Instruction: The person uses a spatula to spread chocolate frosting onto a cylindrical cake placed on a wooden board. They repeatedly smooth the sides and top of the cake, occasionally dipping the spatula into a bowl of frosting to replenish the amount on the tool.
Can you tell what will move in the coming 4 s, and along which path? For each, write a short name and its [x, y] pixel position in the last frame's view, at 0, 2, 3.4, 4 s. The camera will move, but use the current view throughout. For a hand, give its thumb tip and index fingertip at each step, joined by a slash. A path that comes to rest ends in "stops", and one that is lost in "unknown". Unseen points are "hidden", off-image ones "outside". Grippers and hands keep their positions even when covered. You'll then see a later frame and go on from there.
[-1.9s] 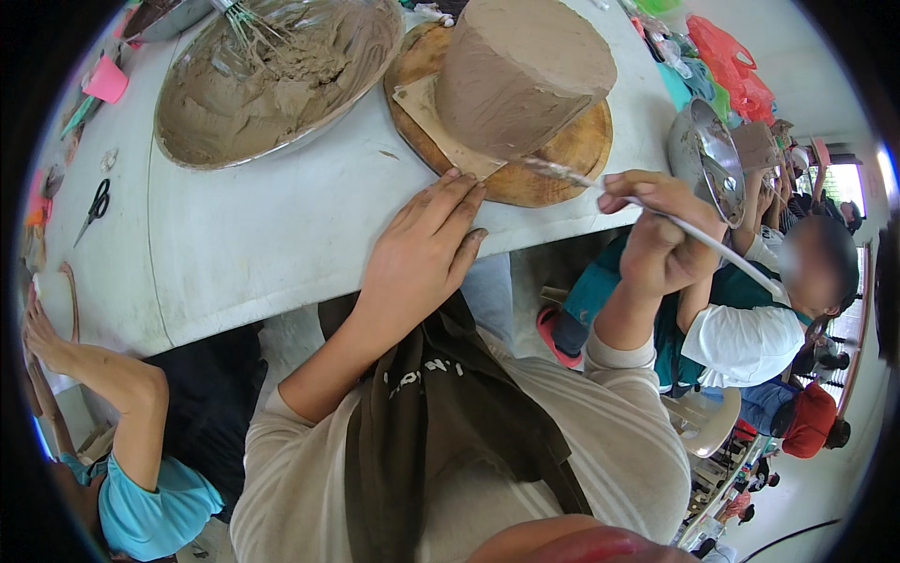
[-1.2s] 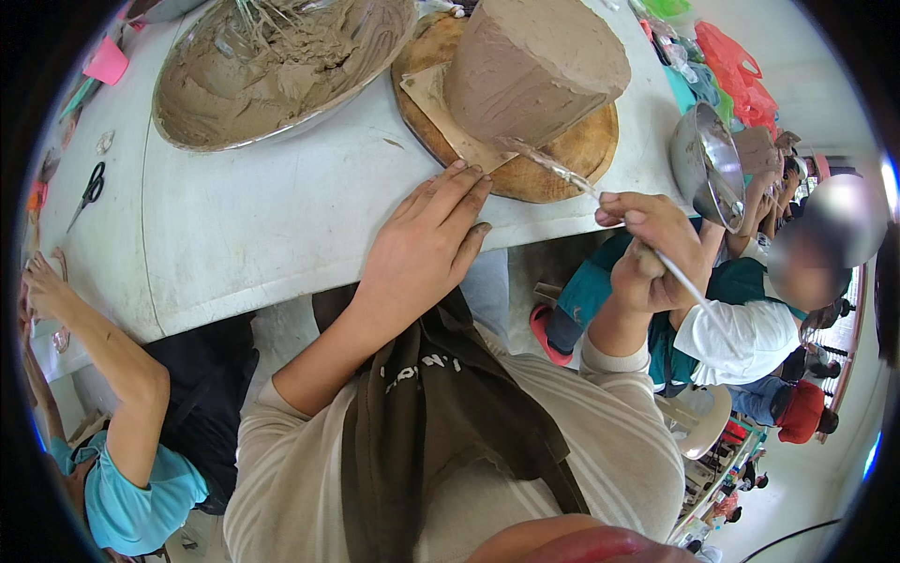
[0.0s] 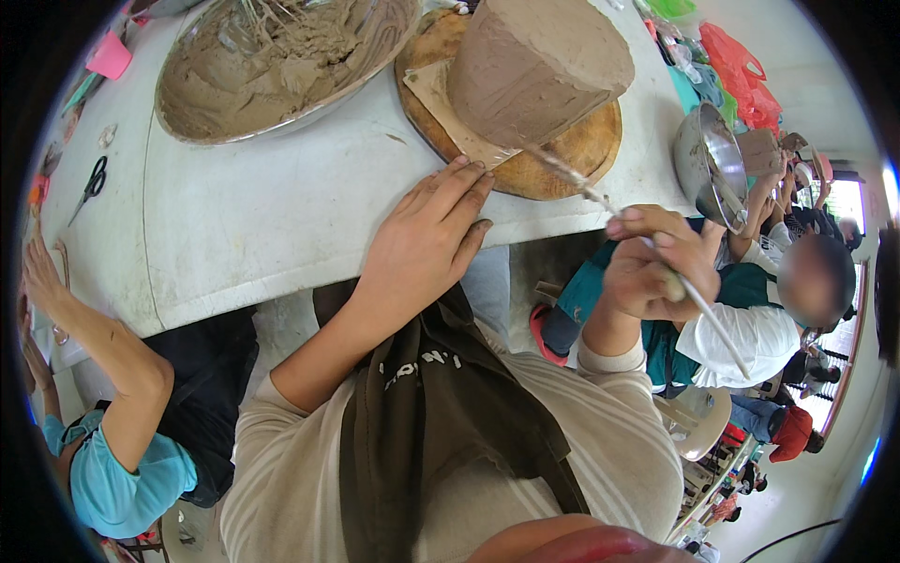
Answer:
white spatula: [613, 210] [709, 168] [703, 155] [663, 179]
right hand: [637, 272]/[639, 221] [795, 243]/[766, 191] [789, 249]/[765, 185] [741, 242]/[716, 190]

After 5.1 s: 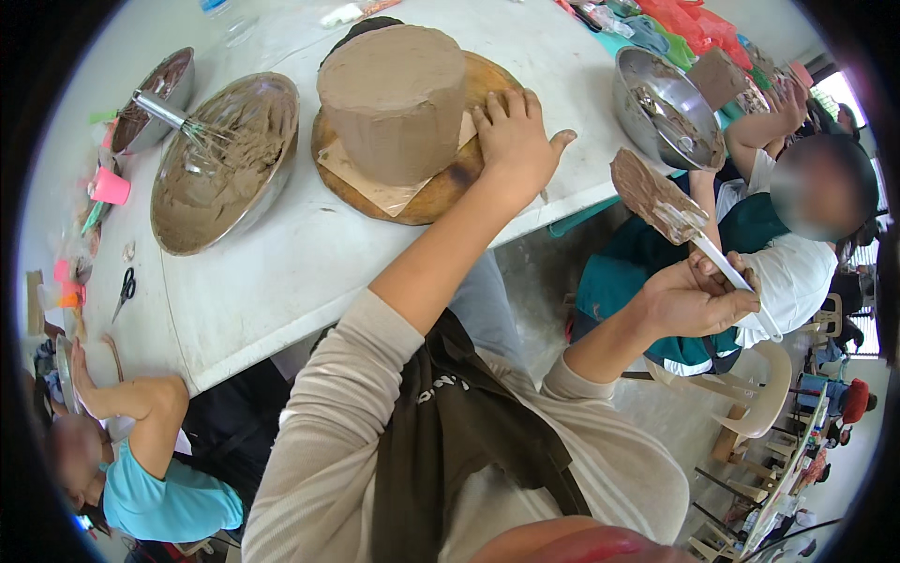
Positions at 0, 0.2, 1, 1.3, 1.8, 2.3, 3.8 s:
white spatula: [695, 236] [698, 238] [673, 221] [676, 232] [617, 207] [599, 149] [494, 165]
round wooden board: [419, 138] [420, 135] [429, 142] [428, 141] [437, 128] [417, 157] [417, 157]
chocolate frosted cake on cardboard base: [394, 103] [397, 99] [402, 104] [400, 104] [408, 89] [367, 111] [367, 111]
left hand: [569, 133]/[525, 90] [573, 133]/[529, 88] [389, 229]/[373, 201] [404, 211]/[340, 173] [385, 189]/[338, 142] [432, 233]/[411, 181] [387, 259]/[351, 205]
right hand: [760, 317]/[751, 264] [760, 314]/[750, 265] [746, 294]/[723, 244] [745, 296]/[727, 252] [712, 251]/[685, 210] [688, 172]/[668, 151] [524, 148]/[521, 138]

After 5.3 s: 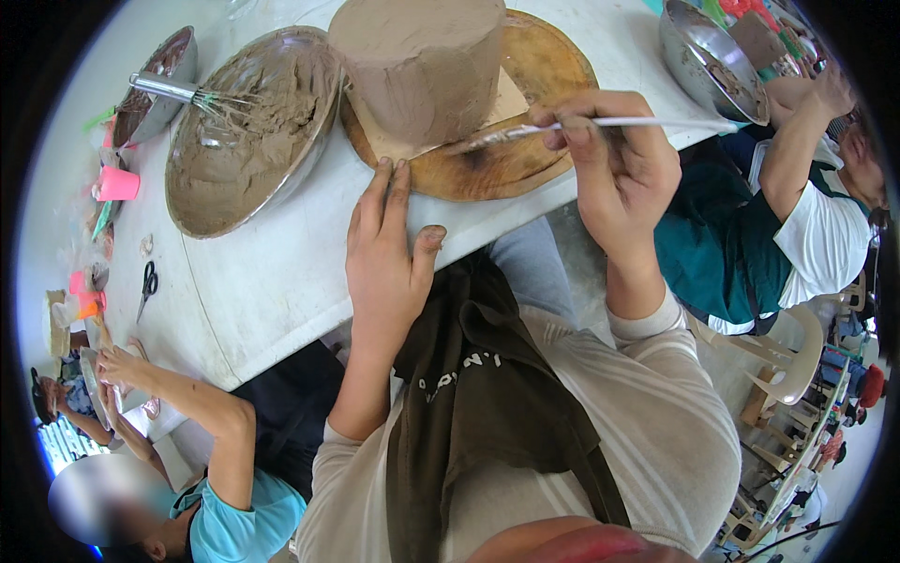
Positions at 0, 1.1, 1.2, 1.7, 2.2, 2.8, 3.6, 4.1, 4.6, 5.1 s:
white spatula: [548, 128] [502, 101] [520, 57] [514, 17] [591, 101] [616, 73] [569, 55] [547, 83] [539, 73] [570, 55]
right hand: [574, 116]/[572, 103] [555, 86]/[555, 63] [632, 33]/[623, 8] outside [641, 85]/[626, 74] [667, 55]/[640, 47] [623, 26]/[594, 15] [595, 55]/[585, 50] [606, 29]/[590, 27] outside

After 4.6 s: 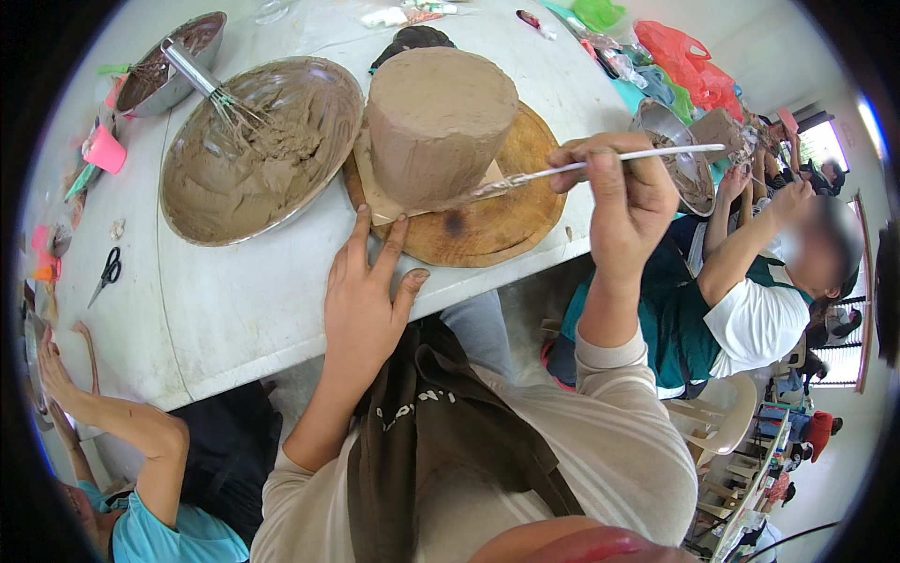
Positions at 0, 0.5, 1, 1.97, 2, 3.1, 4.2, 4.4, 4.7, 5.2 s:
white spatula: [541, 175] [567, 163] [673, 143] [595, 240] [596, 241] [575, 189] [541, 181] [584, 175] [549, 172] [575, 170]
round wooden board: [456, 182] [456, 182] [456, 182] [469, 172] [472, 173] [489, 173] stops
chocolate frosted cake on cardboard base: [439, 124] [439, 124] [439, 124] [433, 119] [436, 117] [482, 115] stops
left hand: [420, 272]/[403, 219] [420, 272]/[401, 220] [414, 268]/[404, 218] [368, 198]/[356, 170] [370, 195]/[359, 168] [398, 176]/[396, 144] [400, 174]/[404, 139] stops
right hand: [601, 150]/[588, 145] [664, 130]/[643, 120] [766, 179]/[748, 153] [651, 250]/[641, 240] [651, 250]/[640, 241] [620, 184]/[610, 178] [596, 166]/[597, 162] [652, 173]/[645, 167] [607, 166]/[610, 159] [642, 179]/[635, 163]

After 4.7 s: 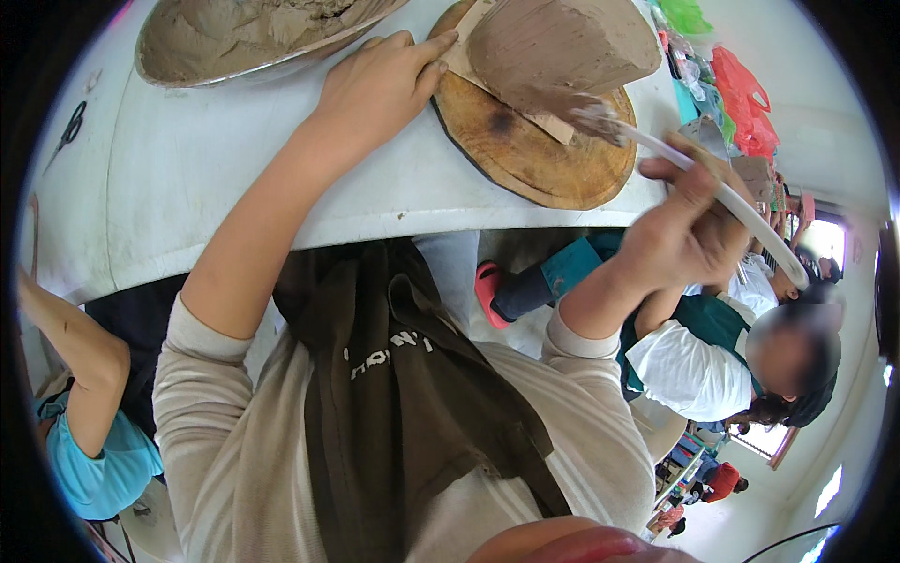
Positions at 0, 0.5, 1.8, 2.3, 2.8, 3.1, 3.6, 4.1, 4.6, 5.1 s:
white spatula: [633, 134] [657, 147] [667, 168] [694, 196] [647, 173] [659, 149] [669, 141] [666, 136] [669, 128] [692, 114]
right hand: [704, 163]/[702, 157] [728, 195]/[720, 174] [725, 262]/[723, 223] [743, 276]/[734, 238] [724, 251]/[716, 209] [736, 228]/[734, 190] [751, 217]/[744, 183] [745, 181]/[736, 168] [738, 153]/[733, 145] [750, 130]/[744, 119]

